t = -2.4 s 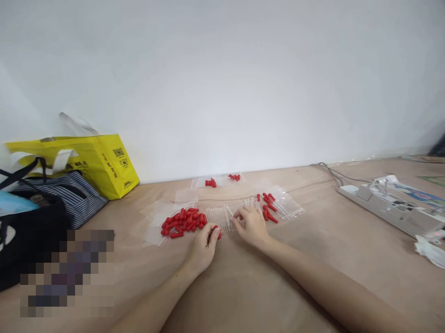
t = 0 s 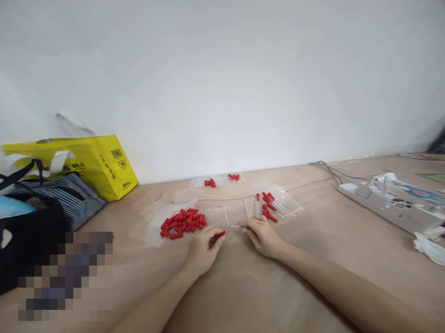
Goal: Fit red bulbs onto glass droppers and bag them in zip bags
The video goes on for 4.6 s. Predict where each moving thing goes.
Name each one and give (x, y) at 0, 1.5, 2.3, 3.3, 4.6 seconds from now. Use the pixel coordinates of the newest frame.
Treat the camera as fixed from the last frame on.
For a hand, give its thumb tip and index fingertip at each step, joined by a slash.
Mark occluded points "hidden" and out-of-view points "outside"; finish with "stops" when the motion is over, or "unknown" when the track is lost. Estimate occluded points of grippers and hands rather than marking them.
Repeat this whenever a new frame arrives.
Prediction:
red rubber bulb: (219, 236) (221, 245) (228, 219) hidden hidden
glass dropper tube: (238, 227) (233, 240) (240, 218) hidden hidden
left hand: (224, 237)/(225, 237) (227, 243)/(227, 248) (223, 236)/(222, 225) (224, 240)/(226, 236) (228, 243)/(234, 241)
right hand: (245, 228)/(240, 229) (238, 241)/(233, 244) (245, 218)/(243, 220) (273, 208)/(279, 211) (258, 207)/(258, 205)

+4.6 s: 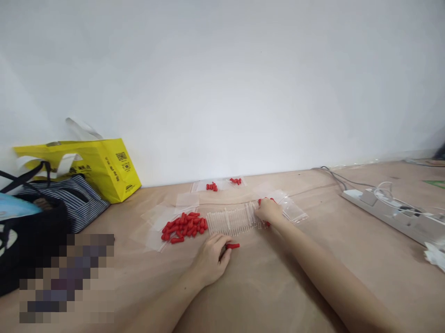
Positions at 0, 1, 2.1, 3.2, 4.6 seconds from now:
red rubber bulb: (233, 246) (225, 241) (226, 247) (271, 205) hidden
glass dropper tube: (256, 211) (238, 241) (236, 244) (279, 212) hidden
red rubber bulb: hidden (277, 223) (277, 223) (277, 223) (252, 267)
left hand: (229, 249)/(235, 246) (227, 243)/(231, 244) (231, 247)/(231, 253) (226, 246)/(229, 235) (248, 268)/(253, 252)
right hand: (260, 212)/(260, 210) (249, 245)/(236, 244) (241, 247)/(235, 249) (278, 206)/(275, 209) (223, 215)/(229, 215)

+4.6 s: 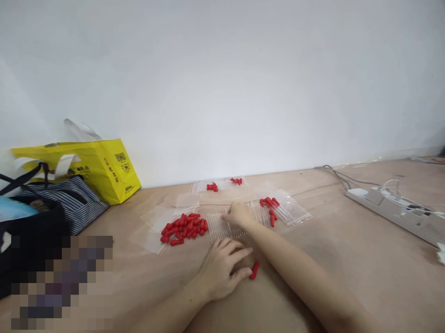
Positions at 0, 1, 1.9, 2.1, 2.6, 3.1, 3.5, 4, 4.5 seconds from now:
red rubber bulb: (254, 270) (224, 245) (226, 249) (227, 249) (223, 249) (224, 243) (271, 203) hidden hidden
glass dropper tube: (228, 222) (244, 235) (238, 247) (237, 248) (235, 247) (237, 242) (280, 208) hidden hidden
red rubber bulb: (273, 221) (273, 221) (273, 221) (273, 221) (273, 221) (273, 221) (273, 221) (273, 223) (252, 228)
left hand: (251, 271)/(255, 254) (223, 246)/(228, 247) (230, 250)/(231, 253) (230, 250)/(231, 254) (232, 250)/(231, 246) (229, 248)/(228, 233) (230, 254)/(229, 226) (229, 255)/(229, 227) (231, 254)/(234, 234)
right hand: (223, 216)/(230, 216) (255, 240)/(243, 236) (247, 249)/(238, 251) (244, 249)/(235, 251) (242, 247)/(234, 251) (244, 240)/(240, 245) (279, 206)/(281, 213) (272, 215)/(280, 222) (255, 229)/(257, 235)

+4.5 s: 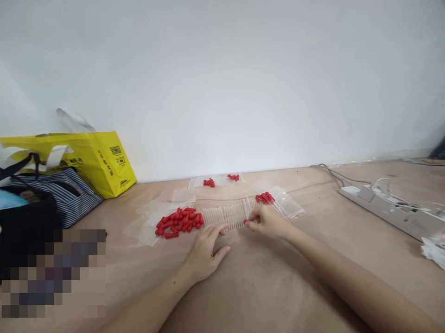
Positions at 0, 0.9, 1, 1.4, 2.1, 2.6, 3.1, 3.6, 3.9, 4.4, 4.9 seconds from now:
red rubber bulb: (247, 222) (227, 239) (226, 237) (219, 233) (221, 240) (221, 243) (220, 244) (228, 233) (267, 194) hidden hidden
glass dropper tube: hidden (249, 207) (247, 210) (235, 231) (233, 239) (233, 241) (231, 241) (237, 231) (276, 202) hidden hidden
red rubber bulb: (268, 209) (268, 209) (268, 209) (268, 209) (268, 209) (268, 209) (268, 209) (268, 209) (268, 209) (268, 208) (235, 232)
left hand: (225, 247)/(229, 228) (227, 243)/(229, 242) (225, 241)/(227, 240) (219, 237)/(224, 232) (225, 240)/(225, 244) (226, 242)/(225, 247) (226, 243)/(226, 248) (223, 238)/(231, 228) (221, 240)/(227, 220) (223, 242)/(228, 229) (226, 244)/(231, 231)
right hand: (250, 223)/(252, 229) (250, 203)/(252, 203) unknown

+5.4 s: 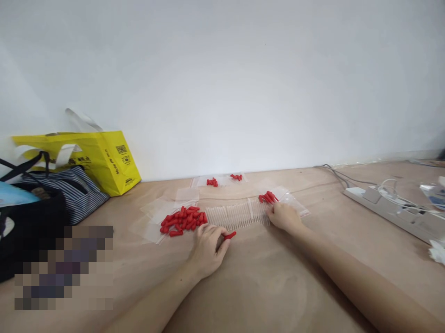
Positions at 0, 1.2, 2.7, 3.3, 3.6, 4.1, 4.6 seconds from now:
red rubber bulb: (230, 236) (222, 232) (229, 239) stops
glass dropper tube: (268, 213) (237, 230) (236, 237) stops
left hand: (227, 241)/(229, 240) (222, 234)/(223, 233) (229, 238)/(233, 240) (229, 235)/(234, 232) (229, 236)/(234, 238) (230, 238)/(234, 239) (229, 237)/(231, 239)
right hand: (269, 210)/(274, 215) (249, 232)/(246, 236) (249, 237)/(241, 239) (245, 236)/(238, 236) (244, 237)/(238, 241) stops

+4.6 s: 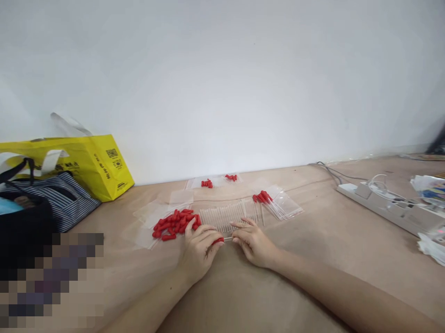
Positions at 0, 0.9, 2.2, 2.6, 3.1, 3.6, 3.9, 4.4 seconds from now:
red rubber bulb: (218, 240) (263, 195) hidden hidden hidden hidden hidden hidden
glass dropper tube: (229, 239) (269, 205) hidden hidden hidden hidden hidden hidden
red rubber bulb: hidden hidden hidden hidden (195, 216) (211, 242) (215, 248) (215, 243)
glass dropper tube: hidden hidden (262, 212) (262, 214) (232, 240) (234, 245) (233, 246) (232, 237)
left hand: (222, 239)/(224, 241) (219, 237)/(219, 227) (209, 229)/(208, 223) (199, 224)/(197, 218) (200, 220)/(200, 222) (204, 244)/(209, 244) (214, 252)/(213, 244) (215, 244)/(218, 245)
right hand: (238, 238)/(231, 244) (263, 206)/(261, 205) (268, 212)/(267, 213) (267, 211)/(269, 215) (242, 244)/(244, 241) (244, 246)/(245, 241) (239, 246)/(242, 242) (239, 238)/(236, 238)

